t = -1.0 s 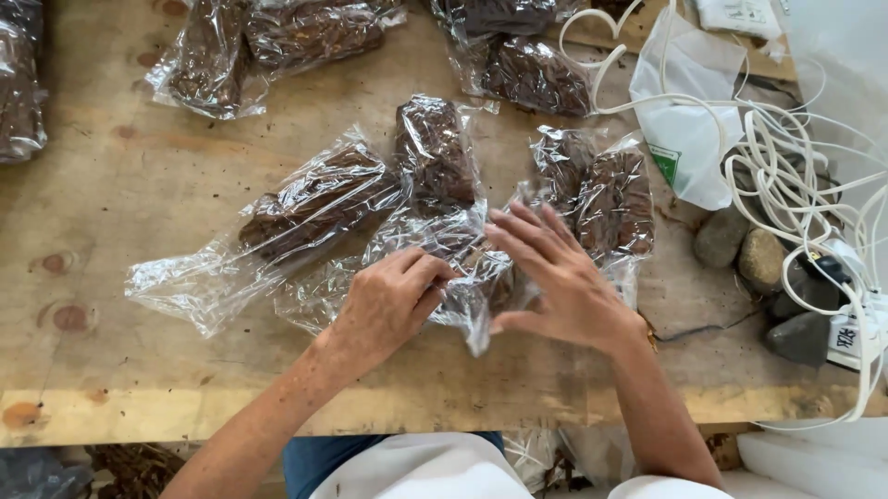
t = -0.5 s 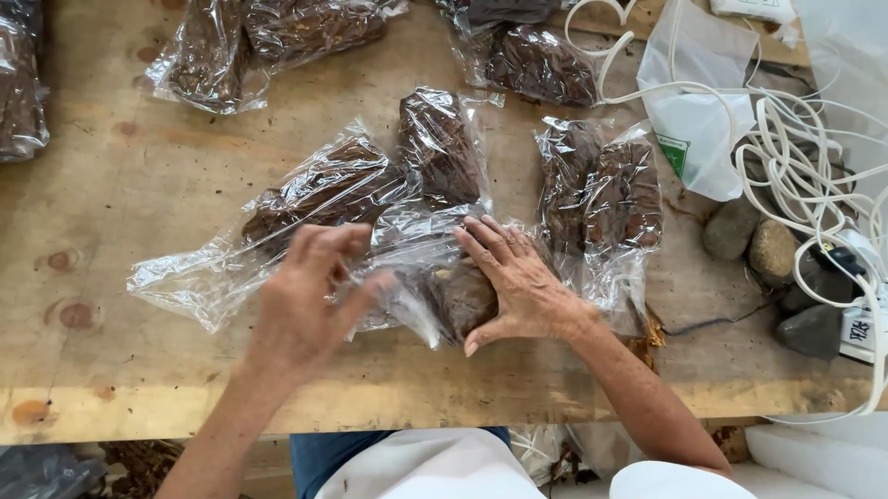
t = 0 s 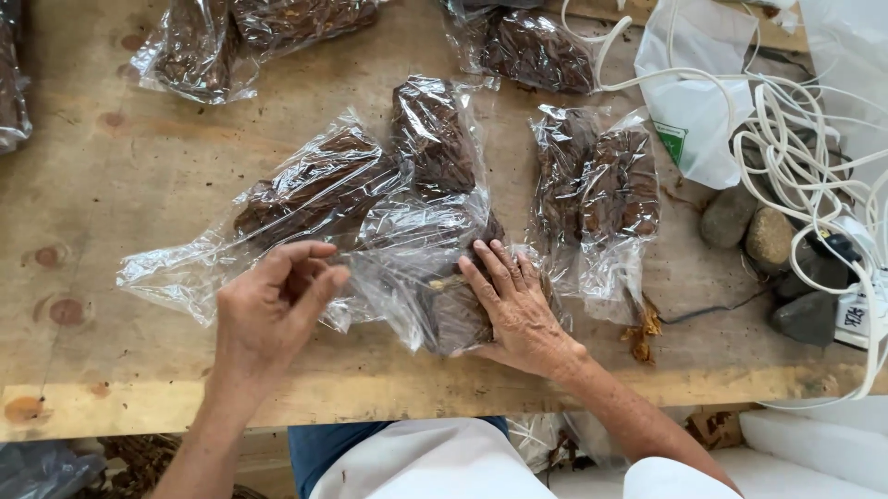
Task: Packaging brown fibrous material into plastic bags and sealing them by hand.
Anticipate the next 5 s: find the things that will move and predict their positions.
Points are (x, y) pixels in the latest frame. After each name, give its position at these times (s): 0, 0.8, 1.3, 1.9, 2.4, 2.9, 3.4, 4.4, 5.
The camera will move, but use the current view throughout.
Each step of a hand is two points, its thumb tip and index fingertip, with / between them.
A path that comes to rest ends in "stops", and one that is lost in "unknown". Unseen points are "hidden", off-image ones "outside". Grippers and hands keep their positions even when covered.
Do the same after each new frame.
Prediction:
small clear plastic bag of brown fibrous material: (452, 308) (441, 329) (442, 333) (480, 336) (480, 337) (468, 351) (446, 420) (487, 330) (481, 322)
left hand: (346, 280)/(336, 260) (355, 365)/(353, 352) (290, 374)/(264, 327) (374, 389)/(370, 365) (351, 431)/(314, 330) (474, 309)/(454, 288) (522, 349)/(496, 327) (372, 369)/(376, 337) (369, 383)/(372, 347)
right hand: (457, 365)/(461, 258) (426, 372)/(461, 291) (443, 364)/(469, 295) (362, 394)/(401, 298) (417, 340)/(398, 311) (507, 314)/(477, 230) (486, 417)/(459, 359) (362, 406)/(394, 362) (372, 375)/(386, 364)

